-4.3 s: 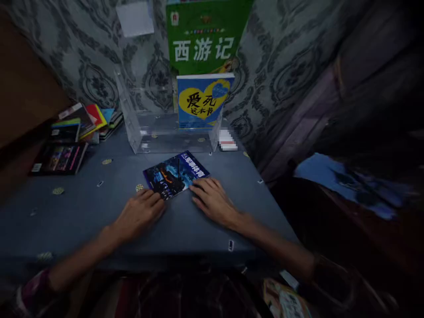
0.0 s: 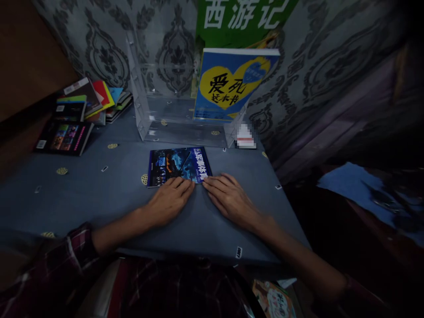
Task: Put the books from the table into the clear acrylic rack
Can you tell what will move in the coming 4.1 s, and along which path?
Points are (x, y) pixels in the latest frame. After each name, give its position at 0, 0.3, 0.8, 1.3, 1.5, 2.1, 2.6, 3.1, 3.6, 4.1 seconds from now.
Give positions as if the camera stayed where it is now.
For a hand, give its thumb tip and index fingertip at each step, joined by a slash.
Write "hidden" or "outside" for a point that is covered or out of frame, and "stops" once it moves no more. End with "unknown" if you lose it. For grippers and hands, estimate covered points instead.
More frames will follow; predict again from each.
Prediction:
dark blue book with white title: (179, 166) (178, 166) (178, 167) (176, 167) (175, 167) (176, 166) (177, 167) (177, 167) (178, 167) (182, 181)
left hand: (187, 194)/(194, 185) (178, 197)/(185, 185) (154, 203)/(156, 190) (154, 204)/(158, 191) (154, 200)/(158, 194) (155, 199)/(158, 194) (155, 189)/(158, 181) (155, 181)/(157, 181) (158, 157)/(160, 154) (169, 167)/(168, 163)
right hand: (208, 193)/(196, 185) (202, 195)/(191, 186) (177, 199)/(167, 189) (162, 196)/(140, 186) (159, 195)/(136, 182) (150, 183)/(143, 176) (151, 172)/(145, 169) (152, 163)/(147, 158) (166, 169)/(161, 158) (199, 173)/(198, 162)

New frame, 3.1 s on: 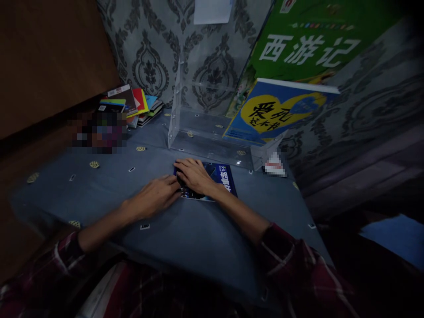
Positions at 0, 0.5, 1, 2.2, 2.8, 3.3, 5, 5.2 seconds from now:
dark blue book with white title: (203, 181) (202, 181) (205, 197) (205, 198) (216, 187) (220, 184) (278, 101) (273, 109)
left hand: (180, 192)/(180, 192) (184, 167)/(185, 164) (195, 179)/(193, 175) (204, 177)/(203, 176) (206, 166)/(207, 164) (211, 164)/(211, 162) (252, 95)/(256, 89) (248, 101)/(250, 96)
right hand: (177, 172)/(172, 166) (191, 181)/(187, 169) (224, 192)/(224, 180) (218, 209)/(229, 185) (236, 194)/(227, 193) (242, 191)/(232, 190) (294, 114)/(288, 116) (290, 120)/(288, 120)

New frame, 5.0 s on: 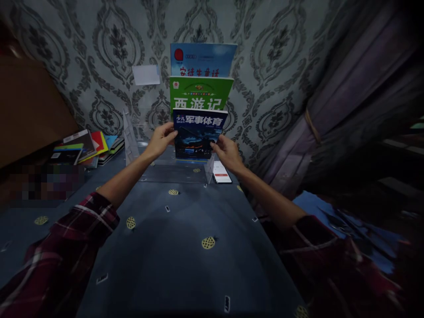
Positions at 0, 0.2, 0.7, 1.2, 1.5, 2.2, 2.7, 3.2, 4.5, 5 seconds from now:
black and magenta book: (50, 183) (50, 183) (50, 183) (50, 183) (50, 183) (50, 183) (50, 183) (50, 183) hidden (81, 205)
left hand: (178, 133)/(181, 128) (178, 137)/(180, 133) (177, 139)/(177, 134) (176, 140)/(177, 138) (177, 139)/(179, 136) (178, 139)/(177, 137) (178, 132)/(176, 141) (177, 139)/(177, 143) unknown
right hand: (209, 142)/(208, 142) (210, 144)/(210, 144) (212, 148)/(212, 142) (212, 148)/(208, 145) (212, 148)/(207, 144) (212, 146)/(209, 150) (214, 140)/(215, 153) (213, 147)/(209, 149) (190, 199)/(185, 198) (191, 199)/(185, 199)

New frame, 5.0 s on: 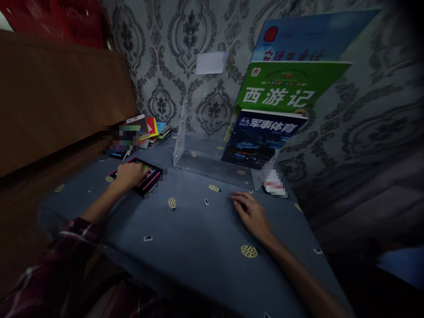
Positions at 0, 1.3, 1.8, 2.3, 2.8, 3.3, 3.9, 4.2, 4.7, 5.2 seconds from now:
black and magenta book: (138, 176) (225, 227) (223, 226) (217, 224) (224, 227) (220, 209) (218, 207) (217, 208) (214, 206) (213, 206)
left hand: (150, 170)/(139, 172) (197, 206)/(195, 201) (214, 215)/(215, 203) (204, 211)/(205, 199) (206, 241)/(211, 209) (200, 221)/(208, 205) (231, 214)/(241, 214) (229, 224)/(244, 231) (223, 238)/(242, 243) (217, 249)/(232, 239)
right hand: (235, 201)/(227, 198) (236, 203)/(228, 199) (219, 214)/(210, 205) (228, 218)/(218, 208) (240, 224)/(232, 214) (242, 204)/(233, 198) (247, 202)/(238, 195) (244, 206)/(236, 197) (235, 214)/(231, 202) (227, 224)/(222, 207)

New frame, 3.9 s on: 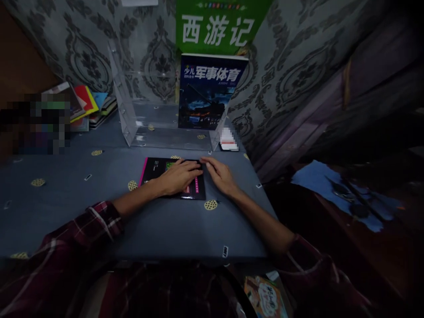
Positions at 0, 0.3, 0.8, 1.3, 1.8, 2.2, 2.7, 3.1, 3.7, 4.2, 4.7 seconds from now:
left hand: (194, 179)/(202, 176) (192, 188)/(205, 190) (188, 203)/(205, 200) (184, 214)/(196, 200) (164, 215)/(176, 200) (142, 213)/(153, 197) (140, 215)/(147, 200) (138, 216)/(147, 200) (140, 212)/(148, 197) (144, 208)/(147, 201) (145, 169)/(150, 166)
right hand: (205, 164)/(197, 159) (203, 168)/(196, 162) (197, 177)/(192, 167) (190, 189)/(184, 175) (189, 194)/(183, 176) (187, 193)/(181, 178) (143, 220)/(133, 199) (139, 212)/(132, 196) (142, 191)/(136, 181) (141, 182)/(139, 169) (148, 176)/(142, 159)

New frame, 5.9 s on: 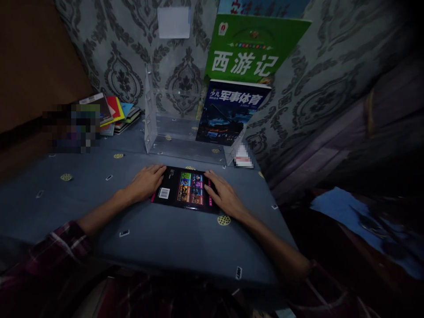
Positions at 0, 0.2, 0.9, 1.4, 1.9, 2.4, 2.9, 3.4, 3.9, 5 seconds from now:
black and magenta book: (185, 188) (184, 188) (185, 202) (184, 199) (197, 170) (189, 175) (187, 182) stops
left hand: (162, 176)/(166, 168) (162, 176)/(167, 170) (161, 185)/(168, 178) (161, 206)/(169, 183) (168, 168)/(171, 169) (169, 165)/(162, 172) (162, 171)/(159, 173) (168, 172)/(171, 165) (168, 172)/(172, 165) (205, 201)/(217, 203)
right hand: (205, 186)/(200, 173) (205, 188)/(201, 178) (205, 236)/(202, 202) (218, 223)/(208, 212) (227, 178)/(221, 175) (214, 181)/(212, 179) (212, 188)/(212, 179) (186, 182)/(181, 174) (198, 180)/(195, 170) (212, 180)/(205, 170)

